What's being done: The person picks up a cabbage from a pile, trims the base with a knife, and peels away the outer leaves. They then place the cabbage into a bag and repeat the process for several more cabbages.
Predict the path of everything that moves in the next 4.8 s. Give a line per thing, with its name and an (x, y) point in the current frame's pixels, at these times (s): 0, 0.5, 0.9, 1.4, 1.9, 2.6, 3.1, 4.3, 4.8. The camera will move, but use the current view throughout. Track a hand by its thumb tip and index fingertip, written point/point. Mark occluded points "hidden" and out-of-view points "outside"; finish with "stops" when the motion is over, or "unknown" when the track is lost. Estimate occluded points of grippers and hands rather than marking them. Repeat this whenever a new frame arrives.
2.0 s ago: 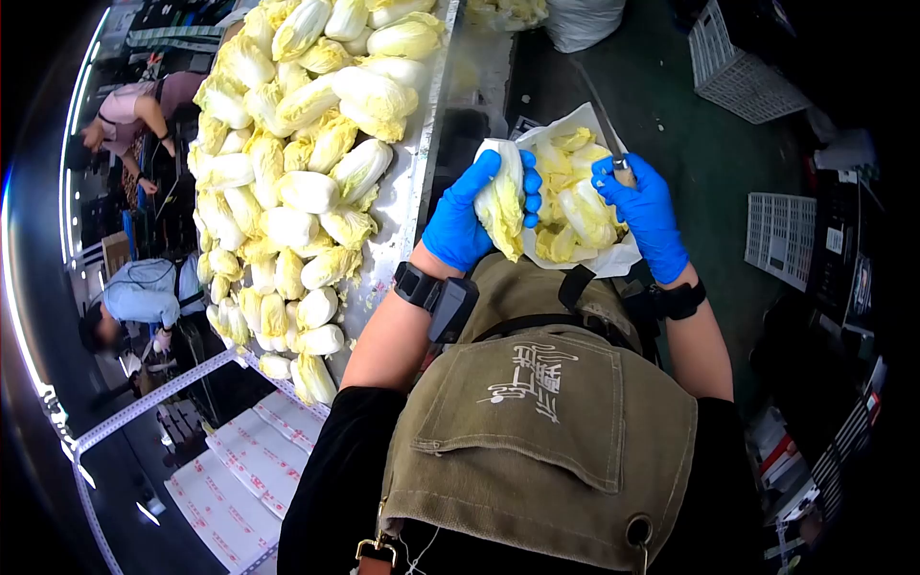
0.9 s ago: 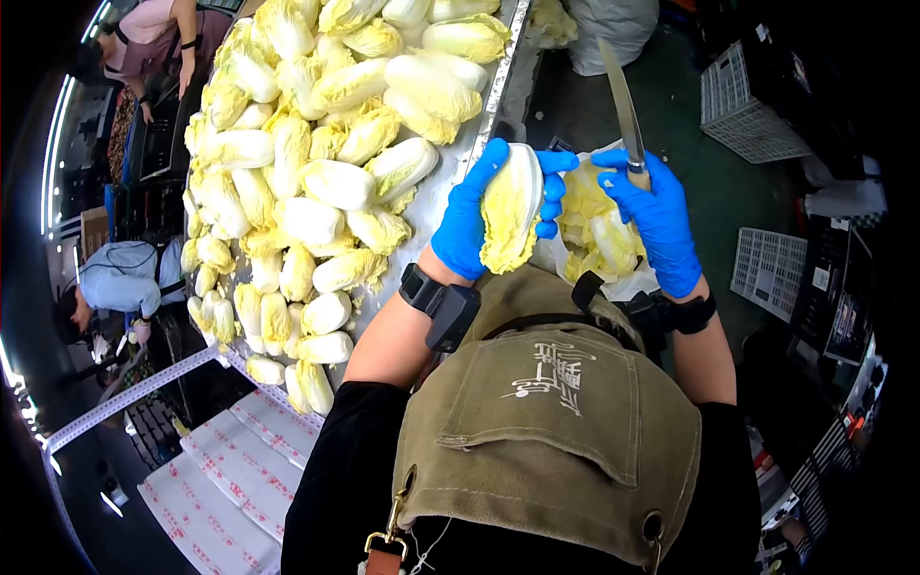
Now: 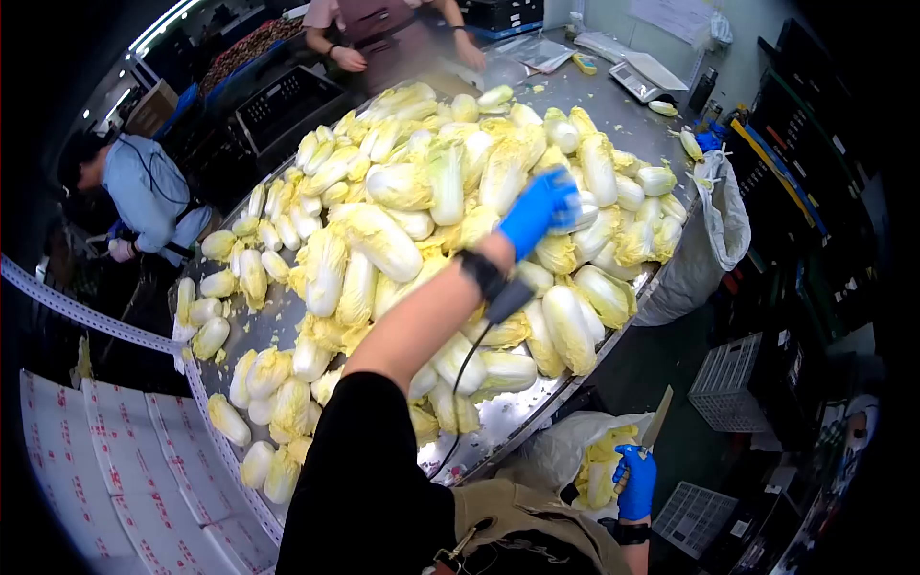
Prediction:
knife with wooden handle: (651, 431) (606, 409) (638, 421) (663, 420) (690, 464) (631, 519) (635, 522) (658, 448) (638, 410)
large napa cabbage: (325, 270) (325, 270) (320, 257) (627, 501) (631, 497) (613, 522) (621, 520) (602, 479) (560, 454)
left hand: (566, 185)/(569, 173) (345, 352)/(336, 335) (338, 272)/(317, 261) (600, 502)/(661, 474) (647, 514)/(659, 474) (617, 534)/(626, 510) (625, 533)/(632, 504) (617, 461)/(616, 460) (560, 435)/(581, 420)
right hand: (631, 448)/(623, 453) (596, 428)/(585, 437) (613, 452)/(609, 455) (650, 448)/(623, 431) (664, 491)/(678, 464) (640, 538)/(644, 537) (644, 539)/(648, 537) (643, 471)/(636, 477) (617, 437)/(621, 445)

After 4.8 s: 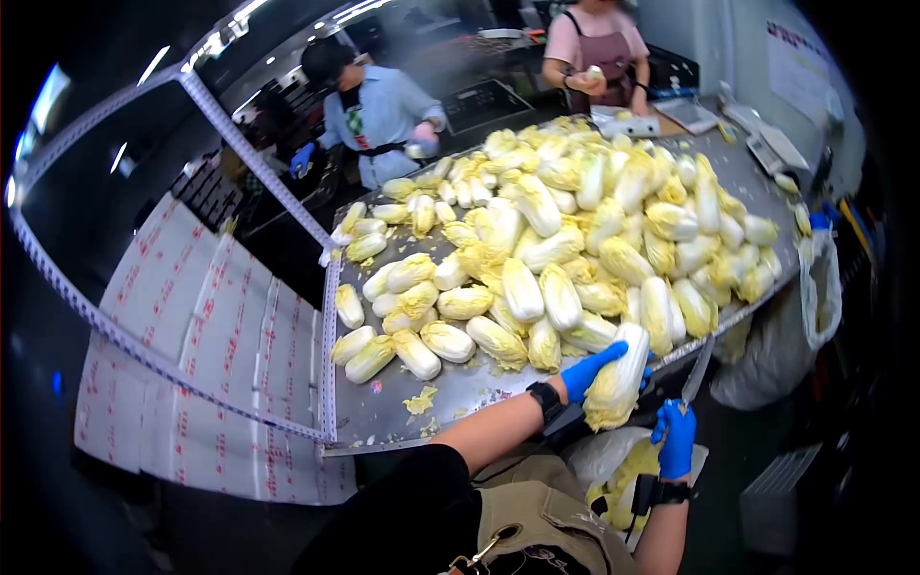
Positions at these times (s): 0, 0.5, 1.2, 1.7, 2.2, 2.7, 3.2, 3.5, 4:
knife with wooden handle: (693, 379) (705, 383) (691, 407) (680, 425) (691, 428) (716, 420) (705, 485) (721, 476) (707, 500)
large napa cabbage: (617, 377) (584, 356) (598, 406) (599, 432) (606, 401) (670, 414) (629, 436) (648, 464) (664, 495)
left hand: (622, 343)/(642, 356) (573, 319)/(609, 330) (604, 378)/(631, 387) (608, 436)/(626, 416) (616, 378)/(635, 384) (669, 422)/(690, 388) (640, 435)/(657, 422) (666, 450)/(670, 456) (682, 479)/(688, 478)
right hand: (669, 402)/(670, 413) (676, 406)/(675, 411) (659, 430)/(660, 434) (648, 448)/(652, 450) (655, 450)/(659, 453) (664, 434)/(691, 423) (669, 501)/(674, 495) (688, 483)/(692, 478) (677, 505)/(681, 496)

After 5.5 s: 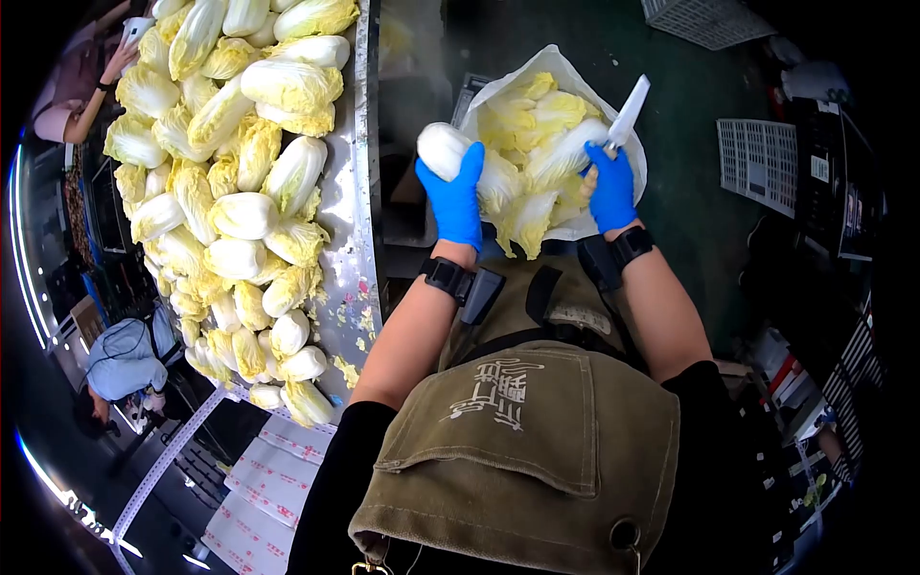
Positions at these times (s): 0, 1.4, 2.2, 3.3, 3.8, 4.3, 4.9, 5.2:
knife with wooden handle: (622, 122) (585, 156) (638, 114) (631, 114) (594, 109) (570, 126) (587, 103) (563, 158)
large napa cabbage: (469, 170) (469, 228) (489, 166) (477, 164) (535, 182) (537, 192) (438, 203) (446, 222)
left hand: (475, 151)/(439, 139) (496, 233)/(487, 201) (484, 156)/(500, 129) (464, 151)/(485, 123) (533, 179)/(528, 125) (535, 190)/(536, 152) (472, 219)/(470, 199) (469, 251)/(469, 219)
right hand: (590, 144)/(600, 156) (573, 188)/(566, 181) (592, 183)/(599, 142) (592, 163)/(595, 126) (548, 192)/(568, 138) (548, 197)/(562, 160) (579, 140)/(584, 139) (559, 191)/(567, 190)

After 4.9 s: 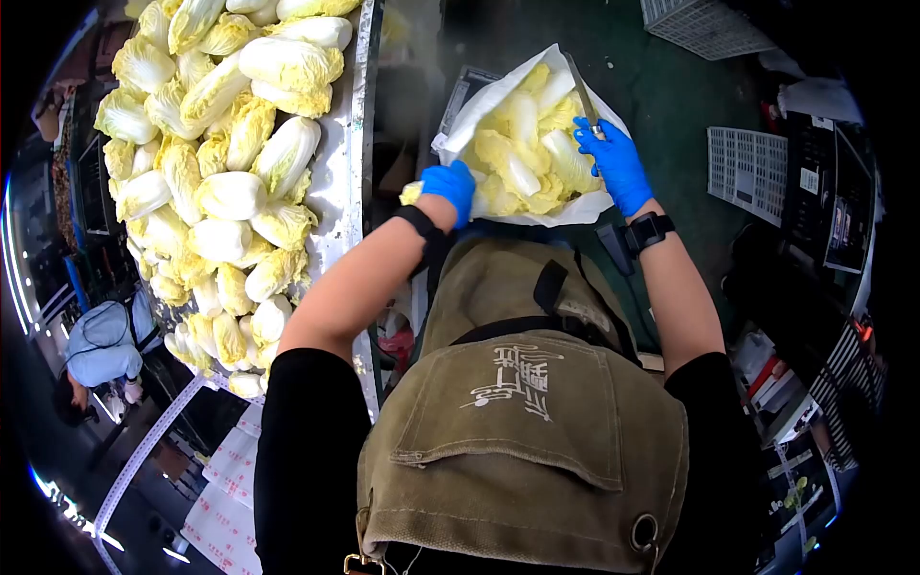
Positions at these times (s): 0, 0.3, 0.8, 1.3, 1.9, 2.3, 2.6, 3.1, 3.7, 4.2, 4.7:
knife with wooden handle: (585, 101) (557, 152) (582, 127) (645, 128) (625, 140) (622, 133) (611, 131) (596, 136) (638, 154) (584, 125) (570, 124)
large napa cabbage: (428, 191) (439, 209) (548, 176) (491, 171) (566, 201) (558, 202) (552, 196) (546, 198) (494, 175) (540, 191) (534, 191)
left hand: (462, 209)/(461, 189) (461, 239)/(462, 207) (525, 158)/(537, 126) (476, 144)/(505, 125) (560, 231)/(568, 151) (574, 237)/(561, 147) (564, 223)/(554, 141) (560, 206)/(540, 140) (487, 162)/(503, 122) (550, 190)/(547, 143) (560, 190)/(542, 141)
right hand: (576, 135)/(580, 135) (551, 185)/(559, 184) (544, 193)/(578, 145) (610, 171)/(609, 139) (569, 240)/(594, 169) (571, 232)/(587, 162) (574, 216)/(584, 168) (568, 219)/(580, 172) (609, 171)/(612, 151) (562, 210)/(572, 169) (562, 192)/(573, 166)

